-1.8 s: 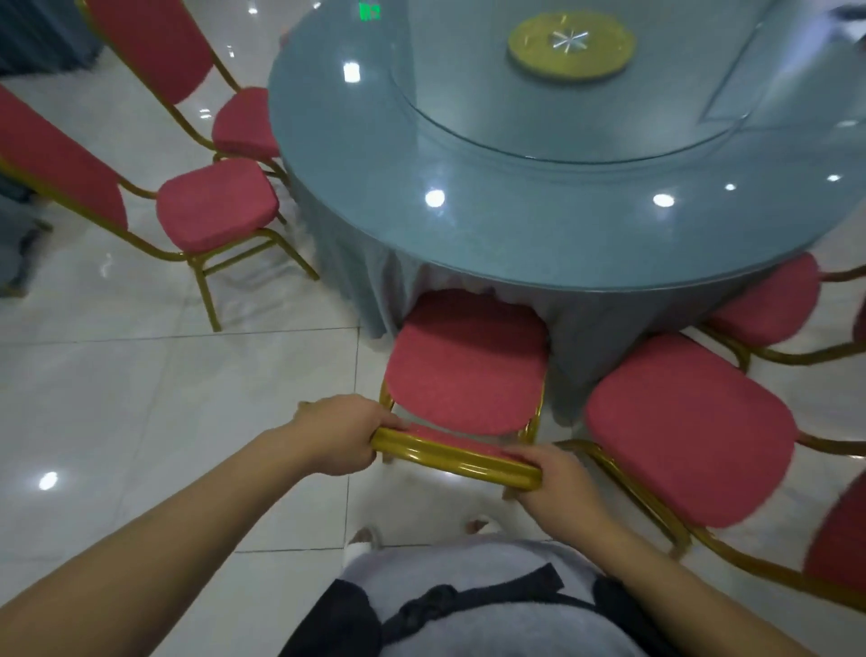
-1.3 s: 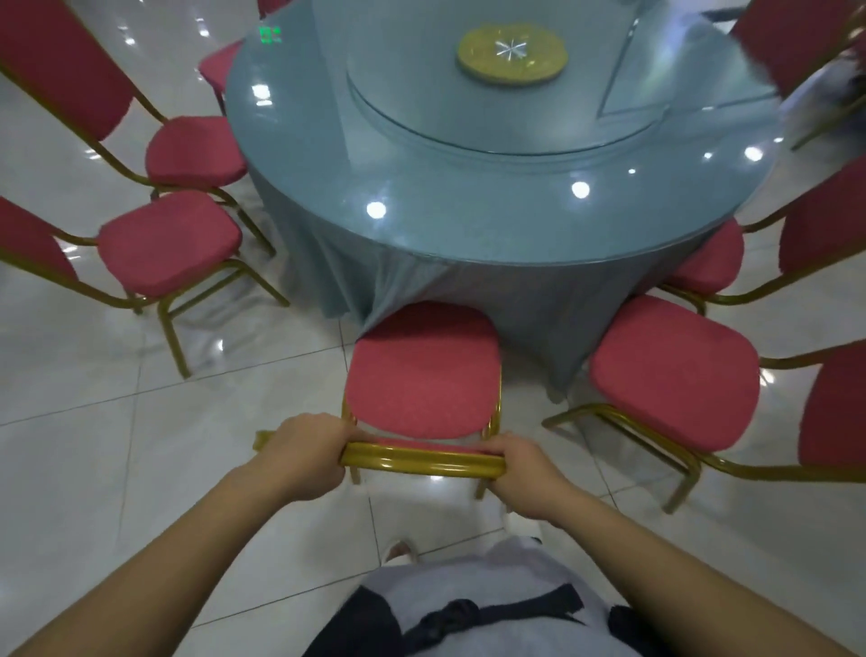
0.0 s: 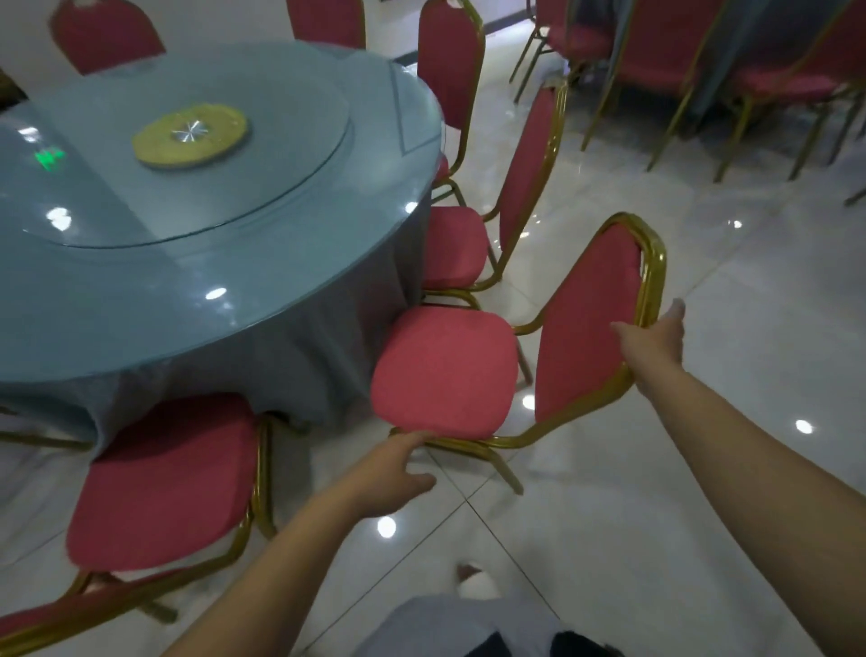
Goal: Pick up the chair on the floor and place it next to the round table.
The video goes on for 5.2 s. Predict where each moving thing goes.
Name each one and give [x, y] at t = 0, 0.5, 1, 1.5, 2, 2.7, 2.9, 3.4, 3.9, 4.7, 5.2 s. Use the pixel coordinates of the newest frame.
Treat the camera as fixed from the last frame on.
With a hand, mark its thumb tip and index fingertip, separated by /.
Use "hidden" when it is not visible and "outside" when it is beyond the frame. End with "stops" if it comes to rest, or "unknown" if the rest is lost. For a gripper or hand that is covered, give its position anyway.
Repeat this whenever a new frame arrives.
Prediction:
red chair with gold frame: [149, 522] [149, 522] [149, 522] [149, 522] [149, 522] [149, 522] [148, 526] [167, 511] [163, 496] [138, 477] [108, 494]
red chair with gold frame: [521, 366] [483, 387] [466, 400] [426, 374] [401, 350] [407, 365] stops
left hand: [434, 474]/[444, 426] [531, 486]/[509, 414] [521, 491]/[536, 422] [459, 436]/[465, 380] [371, 404]/[385, 375] [74, 610]/[56, 548] outside outside outside outside outside
right hand: [614, 323]/[667, 307] [532, 433]/[538, 412] [536, 416]/[560, 372] [459, 371]/[496, 344] [393, 336]/[448, 321] [142, 595]/[164, 533] outside/[3, 605] outside outside outside outside

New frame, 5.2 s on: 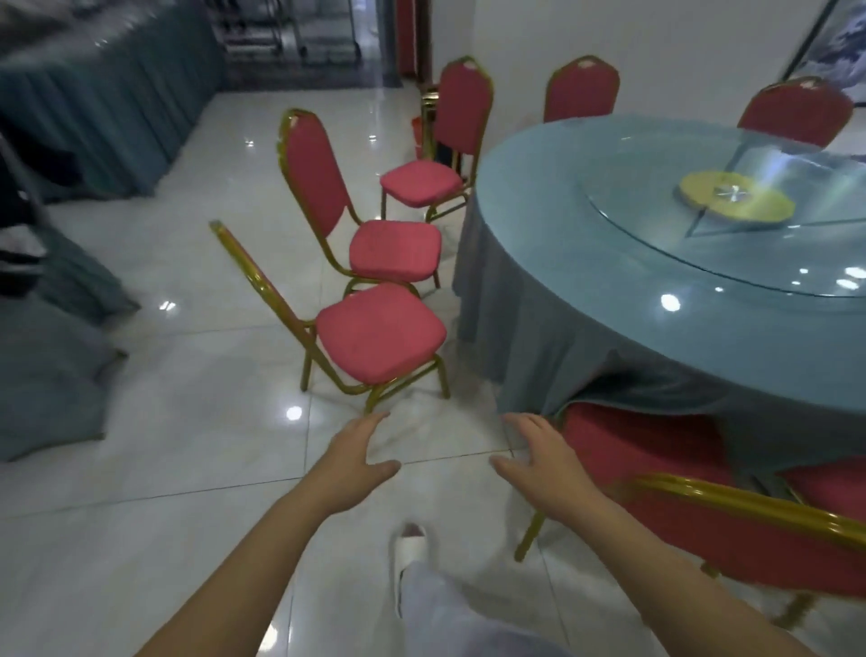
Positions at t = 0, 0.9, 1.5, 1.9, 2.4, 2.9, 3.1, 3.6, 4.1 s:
red chair with gold frame: [345, 332] [334, 313] [353, 344] [407, 370] [453, 351] [449, 342] [539, 448] stops
left hand: [400, 461]/[387, 408] [214, 273]/[205, 229] [235, 279]/[253, 260] [299, 289]/[313, 279] [366, 263]/[376, 256] [343, 254]/[381, 234] [302, 215]/[330, 195] [253, 154]/[266, 140] [266, 124]/[277, 104]
right hand: [490, 452]/[501, 412] [230, 282]/[252, 259] [279, 317]/[276, 315] [324, 343]/[317, 335] [403, 315]/[397, 309] [358, 261]/[393, 261] [313, 209]/[344, 203] [266, 168]/[294, 168] [269, 128]/[294, 124]

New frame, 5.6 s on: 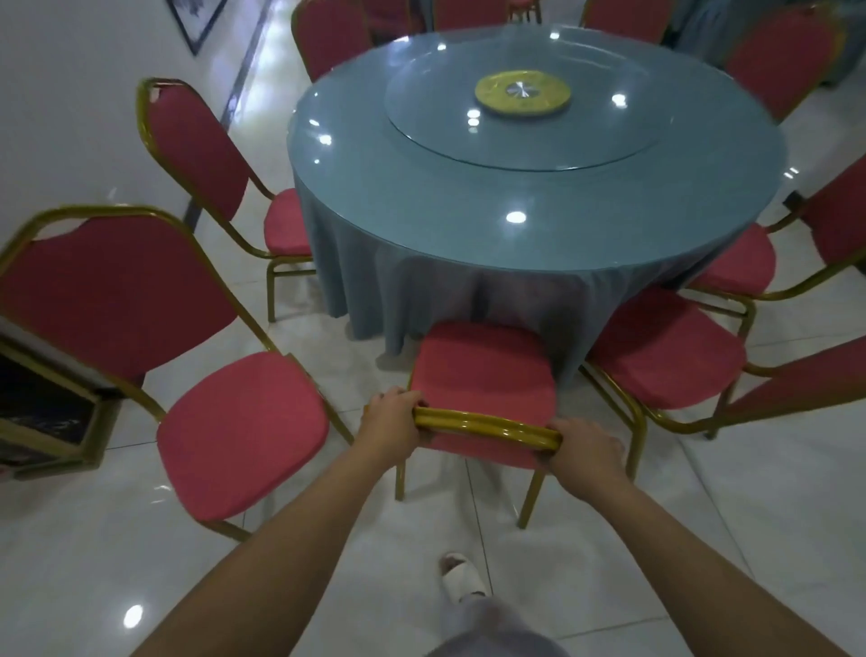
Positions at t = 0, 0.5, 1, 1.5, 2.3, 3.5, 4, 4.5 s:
red chair with gold frame: [483, 404] [481, 394] [517, 376] stops
red chair with gold frame: [196, 373] [196, 373] [196, 373] [196, 373] [202, 352] [223, 340] [276, 313] [285, 300]
left hand: [438, 435]/[429, 412] [384, 423]/[371, 370] [62, 501]/[33, 445] outside outside [25, 274]/[46, 262] [113, 260]/[138, 234] [132, 252]/[164, 217]
right hand: [537, 452]/[544, 454] [456, 428]/[471, 377] [102, 452]/[145, 395] outside/[35, 308] [9, 271]/[73, 269] [48, 352]/[75, 327] [157, 311]/[180, 292] [153, 296]/[213, 271]

